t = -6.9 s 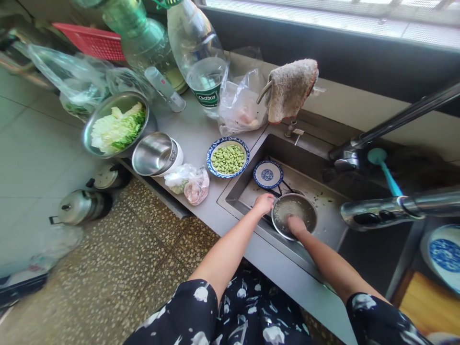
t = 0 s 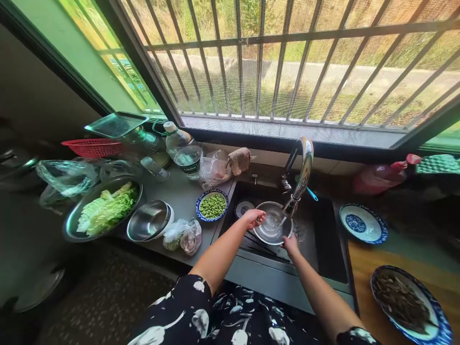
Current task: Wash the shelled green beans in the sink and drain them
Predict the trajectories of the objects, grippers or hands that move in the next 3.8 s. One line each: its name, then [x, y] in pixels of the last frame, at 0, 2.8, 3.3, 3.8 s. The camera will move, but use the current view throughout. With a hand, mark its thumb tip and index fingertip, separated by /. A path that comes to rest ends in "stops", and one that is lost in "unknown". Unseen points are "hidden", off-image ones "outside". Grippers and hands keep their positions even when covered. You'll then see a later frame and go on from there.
left hand: [264, 212]/[265, 214] [291, 231]/[289, 230] [269, 215]/[272, 218] [262, 224]/[268, 223]
right hand: [281, 238]/[284, 231] [290, 235]/[290, 230] [288, 204]/[287, 205] [287, 228]/[284, 216]

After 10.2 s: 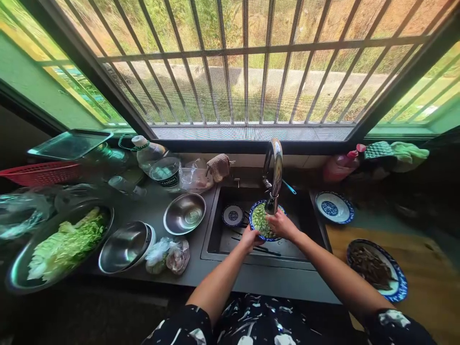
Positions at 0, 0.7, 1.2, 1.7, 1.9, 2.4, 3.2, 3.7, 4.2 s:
blue-and-white bowl of green beans: [265, 221] [264, 222] [261, 227] [255, 234] [253, 234] [249, 236] stops
left hand: [262, 232]/[258, 223] [256, 237]/[253, 226] [255, 241]/[252, 230] [249, 249]/[247, 237] [247, 251]/[245, 238] [243, 253]/[240, 238] [242, 251]/[238, 237] [242, 247]/[237, 232] [238, 243]/[236, 232]

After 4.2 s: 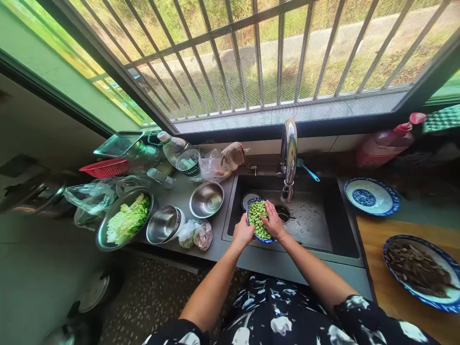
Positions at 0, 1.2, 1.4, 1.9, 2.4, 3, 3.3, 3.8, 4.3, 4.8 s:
blue-and-white bowl of green beans: [262, 220] [259, 221] [259, 221] [257, 222] [255, 222] [255, 221] [255, 223] [262, 223] [259, 223] [248, 229]
left hand: [253, 228]/[251, 218] [253, 225]/[249, 217] [253, 226]/[249, 217] [254, 225]/[248, 217] [253, 225]/[246, 217] [251, 225]/[245, 217] [249, 226]/[244, 217] [256, 240]/[256, 230] [254, 238]/[252, 227] [241, 248]/[239, 236]

